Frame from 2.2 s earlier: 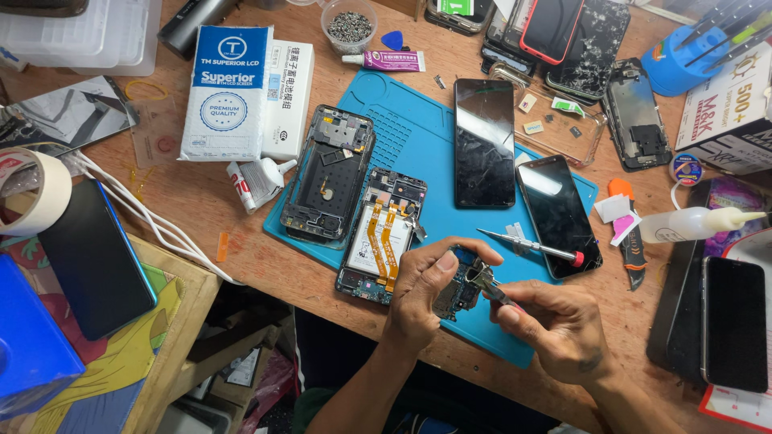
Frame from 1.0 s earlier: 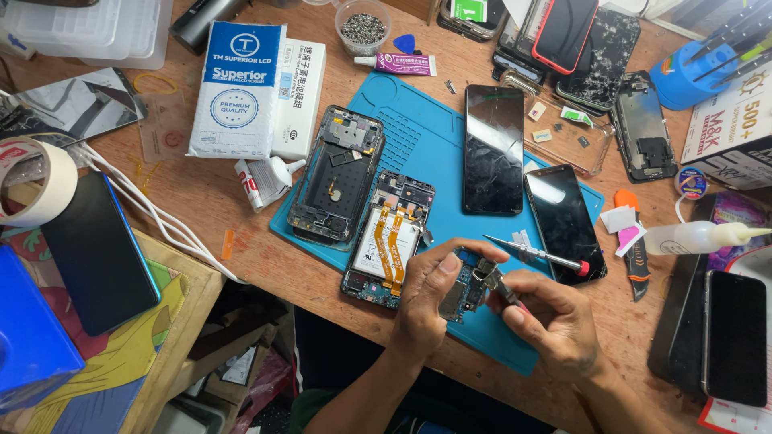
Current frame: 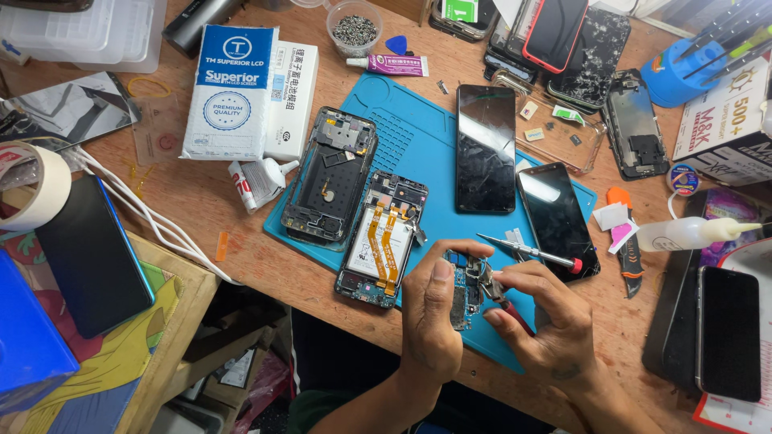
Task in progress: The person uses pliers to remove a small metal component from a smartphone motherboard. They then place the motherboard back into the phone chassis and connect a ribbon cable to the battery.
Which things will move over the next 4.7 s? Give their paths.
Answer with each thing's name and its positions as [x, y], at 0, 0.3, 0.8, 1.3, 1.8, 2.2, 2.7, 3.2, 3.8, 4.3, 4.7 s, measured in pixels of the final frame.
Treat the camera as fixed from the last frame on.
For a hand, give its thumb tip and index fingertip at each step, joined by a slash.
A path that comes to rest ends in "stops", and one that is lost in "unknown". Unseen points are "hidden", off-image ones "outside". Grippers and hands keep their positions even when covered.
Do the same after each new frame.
blue smartphone motherboard: [464, 291] [466, 291] [469, 293] [468, 300] [466, 297] [474, 302] [472, 308] [469, 297] [475, 284] [470, 268] [473, 285]
red-handled cutting pliers: [507, 307] [513, 305] [516, 305] [519, 304] [519, 305] [521, 308] [522, 311] [513, 305] [566, 286] [534, 299] [529, 299]
silver metal shield cover: [475, 270] [478, 271] [481, 273] [487, 275] [486, 273] [496, 282] [496, 289] hidden hidden hidden hidden
left hand: [439, 262]/[489, 257] [440, 258]/[493, 259] [444, 259]/[496, 264] [454, 265]/[493, 280] [448, 263]/[495, 271] [460, 265]/[502, 282] [464, 267]/[499, 288] [458, 271]/[493, 282] [470, 263]/[507, 244] [462, 246]/[482, 225] [467, 267]/[483, 241]
right hand: [486, 314]/[497, 276] [487, 307]/[506, 272] [491, 303]/[507, 275] [499, 311]/[501, 283] [495, 315]/[506, 276] [493, 313]/[508, 279] [495, 315]/[505, 287] [493, 313]/[501, 285] [537, 297]/[536, 274] [509, 294]/[529, 262] [512, 299]/[521, 267]

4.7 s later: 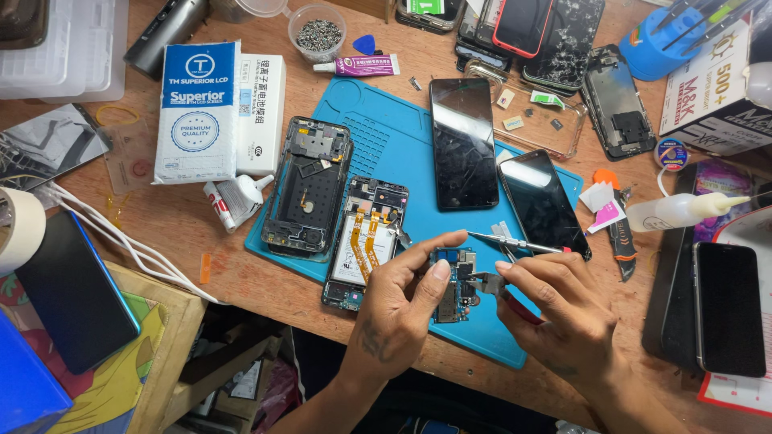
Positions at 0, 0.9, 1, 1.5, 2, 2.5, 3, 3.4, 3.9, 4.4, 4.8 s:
right hand: [497, 294]/[500, 263] [500, 296]/[503, 264] [499, 295]/[500, 265] [502, 300]/[508, 262] [497, 298]/[503, 266] [498, 297]/[503, 266] [499, 296]/[503, 267] [489, 314]/[488, 280] [487, 303]/[496, 263] [496, 299]/[502, 262] [497, 294]/[502, 263]

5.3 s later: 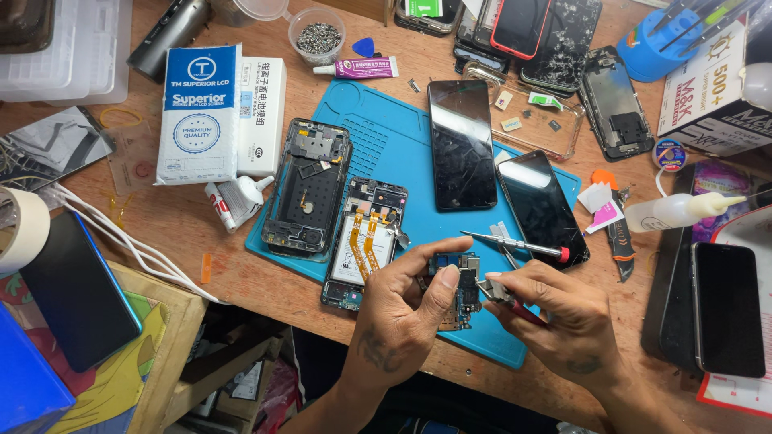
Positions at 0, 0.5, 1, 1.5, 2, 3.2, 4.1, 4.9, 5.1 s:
left hand: [453, 273]/[466, 246] [455, 276]/[475, 252] [454, 271]/[468, 244] [461, 279]/[471, 248] [456, 279]/[474, 251] [450, 271]/[461, 242] [439, 262]/[451, 235] [452, 271]/[463, 241] [477, 331]/[436, 225]
right hand: [492, 313]/[492, 274] [498, 335]/[484, 304] [491, 318]/[493, 277] [485, 301]/[499, 264] [496, 320]/[490, 294] [480, 320]/[492, 263] [474, 315]/[487, 266] [484, 302]/[493, 265] [489, 297]/[498, 263]

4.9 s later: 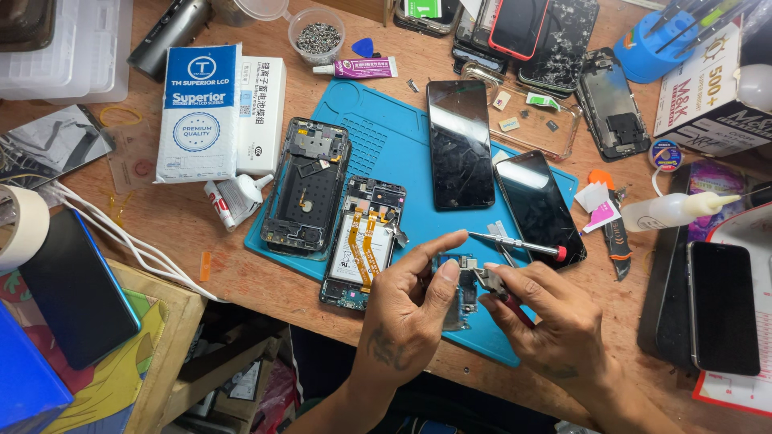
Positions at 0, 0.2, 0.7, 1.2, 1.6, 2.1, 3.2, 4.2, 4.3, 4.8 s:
blue smartphone motherboard: [457, 291] [461, 286] [444, 294] [438, 299] [431, 286] [441, 291] [441, 296] stops
red-handled cutting pliers: [509, 295] [511, 294] [495, 311] [495, 330] [498, 317] [494, 310] [498, 317] stops
left hand: [453, 267]/[464, 238] [478, 324]/[438, 222] [422, 284]/[458, 242] [427, 273]/[481, 269] [411, 261]/[464, 246] [410, 260]/[464, 241] [421, 251]/[486, 256] [426, 257]/[483, 265] [427, 258]/[481, 266] [439, 266]/[480, 263]
right hand: [485, 300]/[493, 262] [490, 294]/[498, 261] [483, 319]/[471, 296] [508, 322]/[477, 350] [488, 332]/[472, 304] [470, 313]/[479, 271] [486, 329]/[473, 307] [490, 333]/[476, 312] stops

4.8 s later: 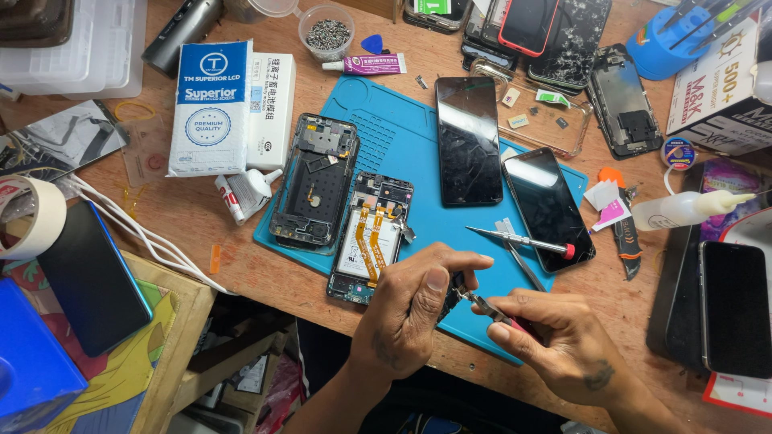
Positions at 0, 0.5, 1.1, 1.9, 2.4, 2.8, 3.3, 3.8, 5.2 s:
blue smartphone motherboard: [449, 295] [443, 289] [424, 278] [448, 267] [480, 275] [475, 275] [476, 273] [492, 303] [485, 285]
red-handled cutting pliers: [505, 319] [526, 312] [543, 298] [520, 273] stops
small bent metal strip: [463, 293] [488, 286] [494, 273] [481, 250] stops
left hand: [443, 263]/[486, 261] [427, 258]/[483, 249] [389, 240]/[438, 237] [413, 229]/[469, 227] [445, 248]/[487, 238] [472, 283]/[466, 231] [451, 284]/[456, 227] [480, 285]/[483, 226] [464, 291]/[462, 267]
right hand: [494, 330]/[481, 311] [525, 330]/[498, 316] [523, 311]/[528, 283] [499, 292]/[516, 241] [487, 306]/[512, 256] [488, 303]/[513, 258] [485, 309]/[516, 263] [511, 301]/[511, 241] [507, 297]/[511, 266]

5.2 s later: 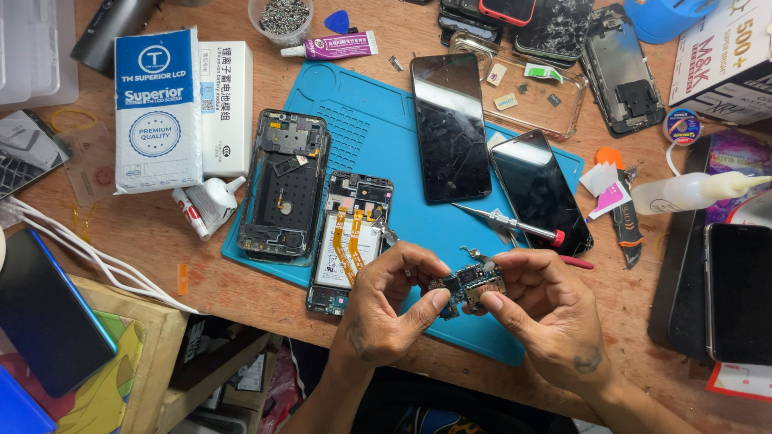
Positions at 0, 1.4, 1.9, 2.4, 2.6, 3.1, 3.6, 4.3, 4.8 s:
blue smartphone motherboard: [468, 289] [468, 288] [466, 283] [464, 284] [468, 290] [474, 266] [488, 234] [467, 247] [460, 251]
left hand: [446, 299]/[443, 273] [427, 293]/[444, 272] [454, 278]/[443, 270] [434, 262]/[443, 257] [463, 289]/[466, 265] [458, 286]/[451, 273] [437, 268]/[438, 255] [426, 262]/[427, 255] [431, 267]/[414, 227]
right hand: [492, 299]/[496, 265] [497, 293]/[496, 258] [490, 294]/[495, 260] [492, 291]/[487, 253] [493, 290]/[490, 249] [494, 284]/[503, 240] [512, 255]/[526, 218] [493, 265]/[499, 227] [487, 268]/[490, 232]

